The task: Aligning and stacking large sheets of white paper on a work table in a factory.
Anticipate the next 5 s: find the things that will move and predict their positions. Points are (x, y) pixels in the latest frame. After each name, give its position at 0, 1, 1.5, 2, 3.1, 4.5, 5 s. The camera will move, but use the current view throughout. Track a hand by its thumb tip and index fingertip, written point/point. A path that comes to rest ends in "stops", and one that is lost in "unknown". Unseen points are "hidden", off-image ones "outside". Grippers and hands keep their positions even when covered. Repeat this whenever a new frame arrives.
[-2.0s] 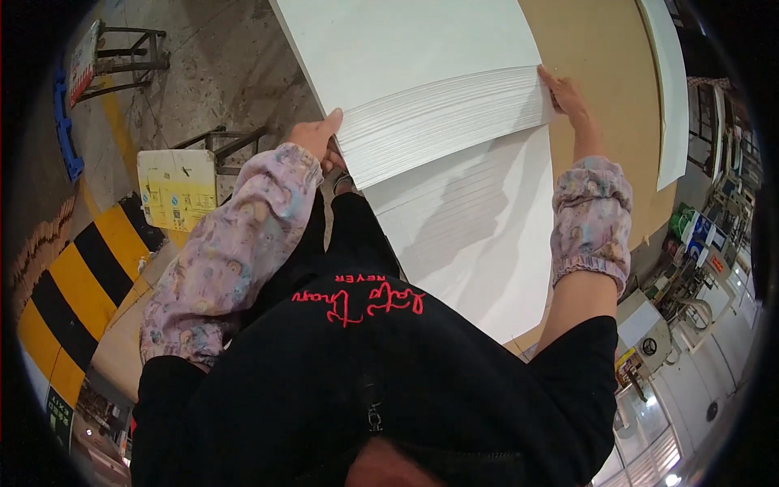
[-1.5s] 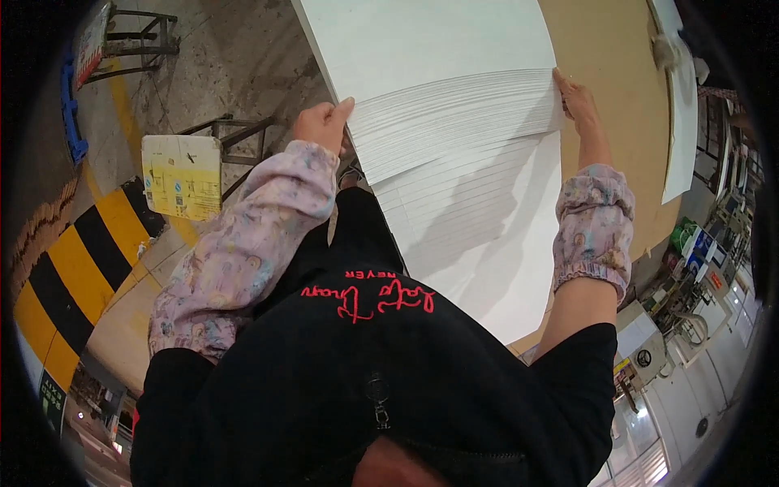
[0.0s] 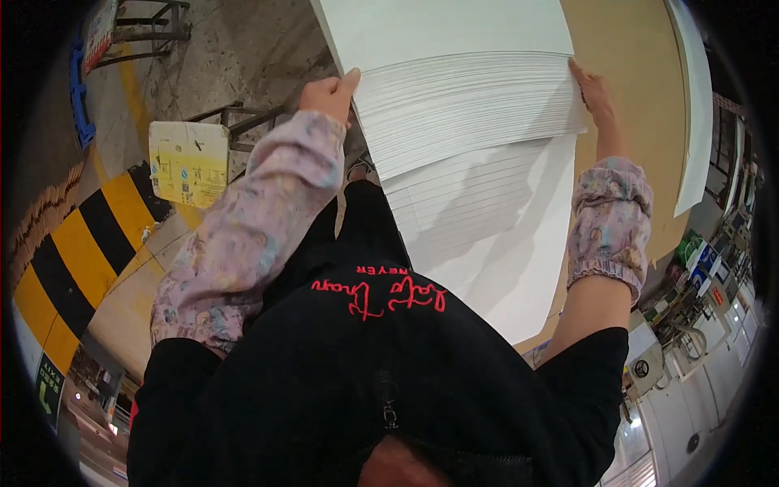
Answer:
left hand: (357, 71)/(354, 97) (342, 54)/(347, 87) (349, 54)/(349, 81) (344, 64)/(337, 83) (359, 53)/(353, 81) (333, 39)/(335, 66) (331, 38)/(333, 61)
right hand: (566, 62)/(572, 87) (570, 56)/(578, 84) (571, 57)/(578, 82) (567, 54)/(574, 81) (567, 62)/(572, 83) (570, 45)/(578, 69) (559, 37)/(569, 60)

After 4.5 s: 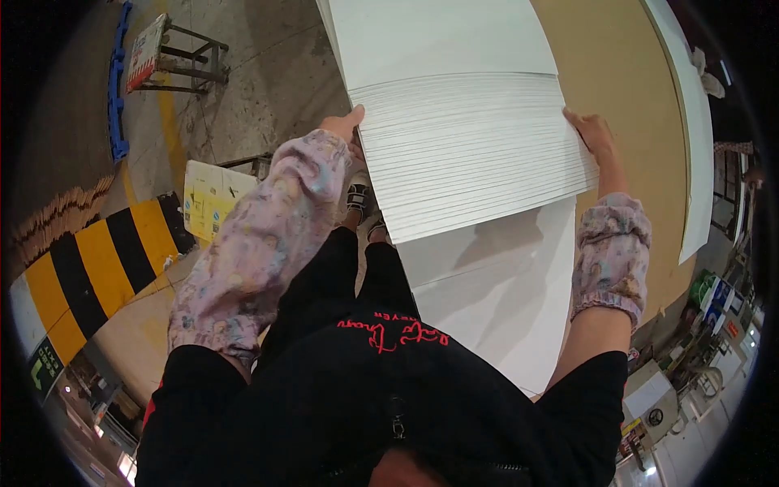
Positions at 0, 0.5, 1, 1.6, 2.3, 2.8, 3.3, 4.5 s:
left hand: (360, 109)/(361, 134) (358, 109)/(359, 129) (365, 98)/(367, 122) (383, 114)/(379, 123) (370, 120)/(371, 118) (372, 124)/(372, 125) (372, 126)/(370, 126) (364, 123)/(362, 123)
right hand: (565, 107)/(573, 129) (555, 100)/(565, 121) (561, 101)/(568, 120) (565, 116)/(566, 120) (565, 113)/(561, 112) (567, 114)/(563, 113) (567, 116)/(564, 115) (556, 125)/(555, 128)

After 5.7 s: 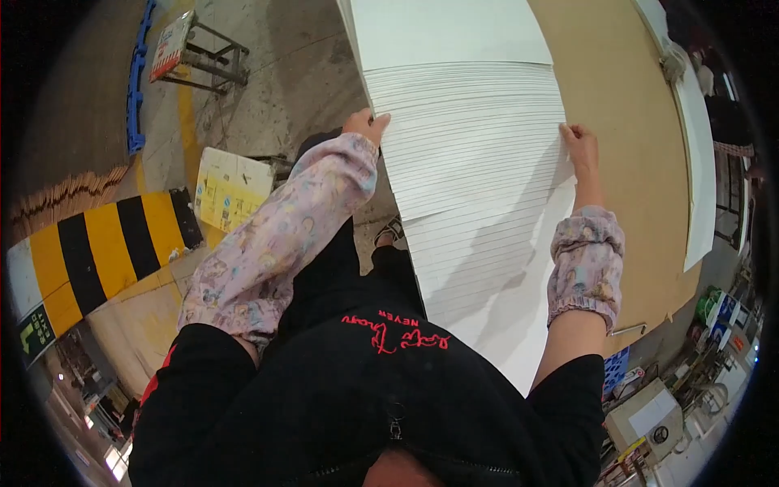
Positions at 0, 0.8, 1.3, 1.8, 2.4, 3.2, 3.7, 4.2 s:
left hand: (389, 116)/(379, 121) (407, 187)/(405, 198) (424, 149)/(414, 158) (435, 141)/(430, 154) (385, 66)/(347, 60) (382, 77)/(356, 59) (371, 69)/(343, 72) (379, 87)/(353, 72)
right hand: (561, 126)/(565, 130) (568, 92)/(574, 93) unknown

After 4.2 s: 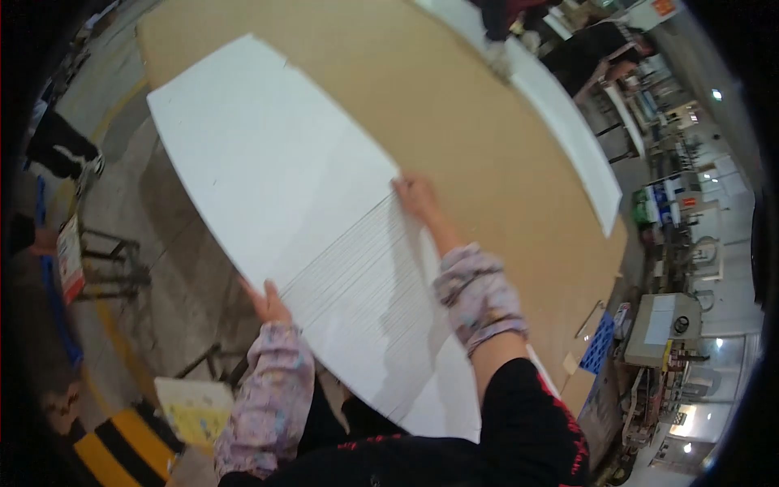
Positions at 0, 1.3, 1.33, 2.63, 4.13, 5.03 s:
left hand: (265, 283)/(238, 276) (262, 282)/(238, 275) (263, 279)/(238, 273) (341, 380)/(320, 363) (360, 386)/(351, 378) (358, 384)/(345, 370)
right hand: (391, 181)/(398, 182) (385, 180)/(391, 176) (386, 180)/(391, 174) (463, 257)/(461, 256) (385, 380)/(375, 380) (380, 358)/(380, 362)

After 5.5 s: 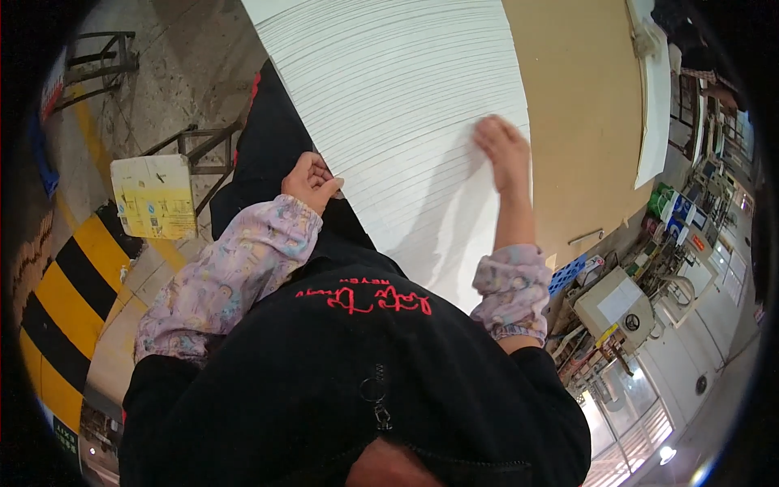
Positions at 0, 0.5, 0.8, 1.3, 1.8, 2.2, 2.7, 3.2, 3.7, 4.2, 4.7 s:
left hand: (339, 181)/(329, 169) (343, 182)/(328, 170) (341, 186)/(329, 170) (340, 185)/(329, 168) (339, 185)/(329, 174) (347, 178)/(350, 198) (328, 147)/(330, 163) (327, 144)/(329, 151) (325, 146)/(324, 158) (322, 146)/(322, 158) (332, 142)/(325, 162)
right hand: (491, 124)/(488, 121) (522, 102)/(521, 102) (530, 98)/(524, 95) (532, 96)/(528, 95) (537, 91)/(529, 91) (536, 68)/(527, 73) (518, 68)/(515, 76) (521, 65)/(512, 70) (514, 68)/(508, 71) (515, 77)/(512, 75) (516, 86)/(519, 81)

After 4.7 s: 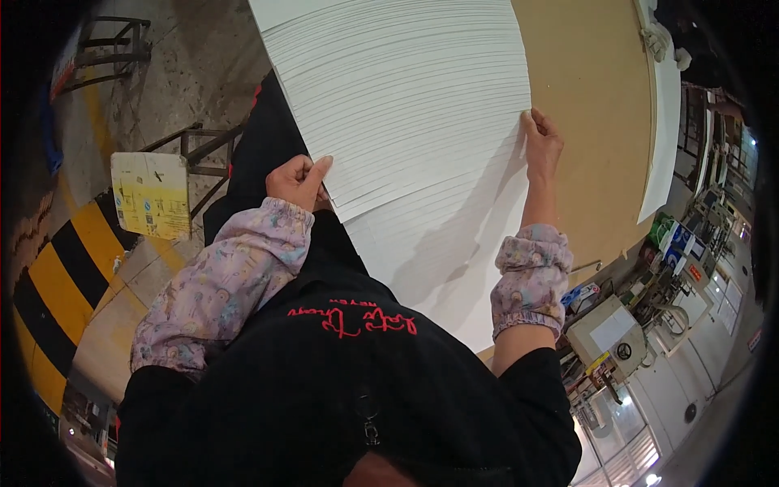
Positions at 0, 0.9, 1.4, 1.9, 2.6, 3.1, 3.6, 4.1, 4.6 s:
left hand: (330, 161)/(322, 181) (340, 153)/(322, 157) (337, 146)/(325, 154) (348, 143)/(324, 161) (342, 181)/(332, 166) (342, 194)/(332, 162) stops
right hand: (526, 114)/(530, 109) (530, 116)/(538, 112) (523, 109)/(540, 106) (520, 107)/(538, 104) (520, 116)/(537, 115) (396, 186)/(390, 172) (402, 188)/(389, 175) (386, 165)/(384, 172) (384, 163)/(382, 171)

